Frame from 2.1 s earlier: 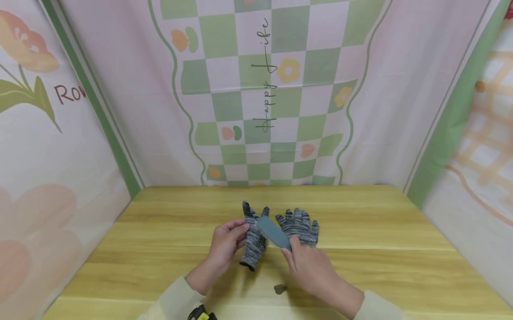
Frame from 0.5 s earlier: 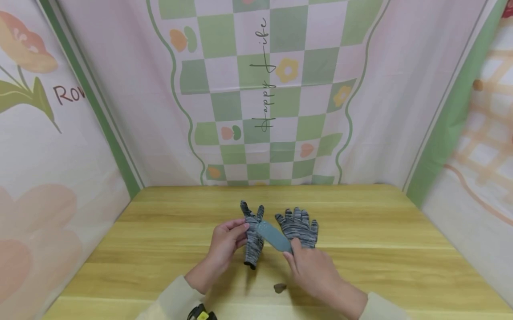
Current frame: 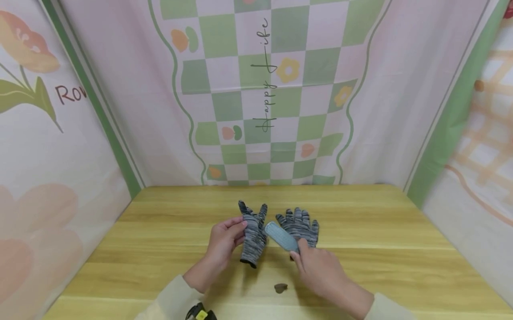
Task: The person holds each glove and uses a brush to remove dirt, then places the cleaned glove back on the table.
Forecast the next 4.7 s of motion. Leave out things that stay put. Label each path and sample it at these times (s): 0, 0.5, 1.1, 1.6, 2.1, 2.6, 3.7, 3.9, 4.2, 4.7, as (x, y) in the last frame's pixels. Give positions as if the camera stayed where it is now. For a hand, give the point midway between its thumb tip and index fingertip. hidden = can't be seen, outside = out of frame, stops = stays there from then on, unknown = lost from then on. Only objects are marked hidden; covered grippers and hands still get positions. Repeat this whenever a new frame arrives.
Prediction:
blue-gray cleaning brush: (285, 240) (275, 240) (275, 246) (277, 248) (279, 237) (272, 242) (283, 234) (282, 230) (275, 235) (279, 238)
right hand: (305, 254) (297, 256) (296, 256) (300, 260) (300, 252) (294, 258) (303, 250) (301, 246) (297, 250) (300, 253)

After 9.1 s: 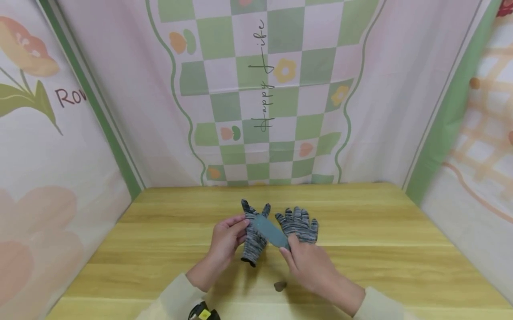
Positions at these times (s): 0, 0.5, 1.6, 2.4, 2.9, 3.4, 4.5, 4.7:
blue-gray cleaning brush: (274, 235) (276, 238) (281, 228) (275, 236) (288, 240) (285, 224) (286, 236) (288, 230)
right hand: (295, 250) (297, 253) (302, 245) (297, 251) (308, 253) (304, 241) (305, 250) (306, 246)

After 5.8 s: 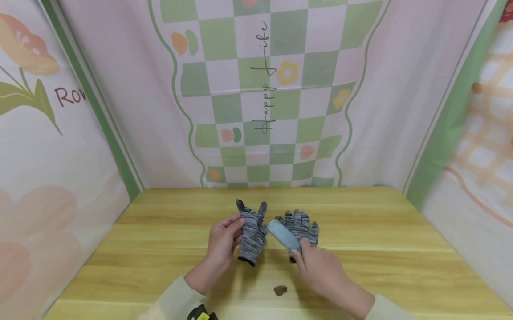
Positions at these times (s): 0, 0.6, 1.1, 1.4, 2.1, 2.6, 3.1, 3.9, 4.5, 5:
gray striped knit glove: (252, 233) (261, 236) (265, 239) (266, 240) (271, 242) (273, 240) (273, 227) (269, 230) (259, 233) (257, 232)
blue-gray cleaning brush: (287, 238) (278, 220) (275, 223) (275, 224) (278, 230) (276, 223) hidden hidden (290, 225) (282, 224)
left hand: (256, 217) (267, 224) (272, 226) (270, 223) (265, 221) (260, 226) (267, 239) (266, 230) (260, 226) (260, 225)
right hand: (307, 253) (295, 235) (287, 235) (282, 238) (286, 245) (290, 243) (293, 230) (294, 241) (301, 238) (296, 241)

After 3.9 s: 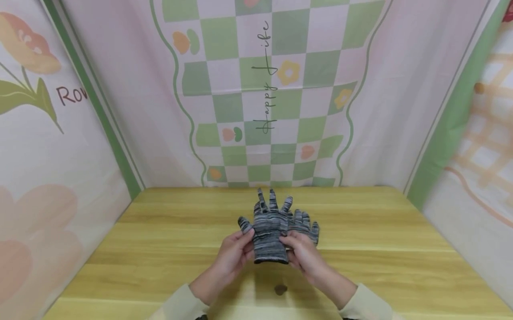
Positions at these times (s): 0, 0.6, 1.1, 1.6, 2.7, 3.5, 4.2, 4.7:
gray striped knit glove: (270, 229) (260, 232) (258, 232) (257, 232) (256, 232) (253, 233) (252, 229) (252, 228)
blue-gray cleaning brush: hidden (291, 225) (283, 224) (271, 238) (278, 243) (275, 243) (275, 247) (285, 245)
left hand: (267, 230) (261, 225) (261, 225) (262, 225) (257, 225) (260, 225) (261, 227) (260, 229)
right hand: (295, 240) (302, 238) (297, 241) (287, 253) (298, 259) (295, 258) (295, 262) (304, 258)

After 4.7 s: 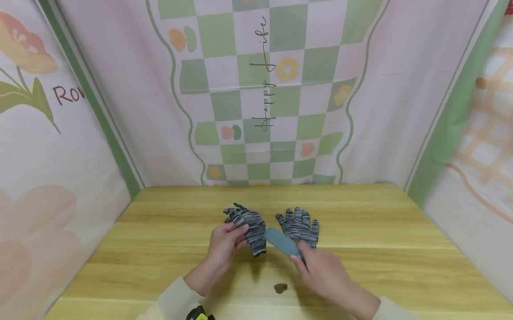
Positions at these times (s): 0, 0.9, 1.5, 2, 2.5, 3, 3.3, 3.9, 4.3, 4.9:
blue-gray cleaning brush: (285, 244) (272, 241) (280, 250) (282, 231) (271, 231) (275, 236) (278, 242) (279, 233) (270, 241) (278, 249)
left hand: (259, 228) (258, 224) (254, 219) (260, 222) (262, 227) (260, 225) (257, 222) stops
right hand: (304, 256) (291, 257) (300, 262) (301, 248) (289, 248) (292, 253) (296, 257) (298, 253) (290, 260) (298, 265)

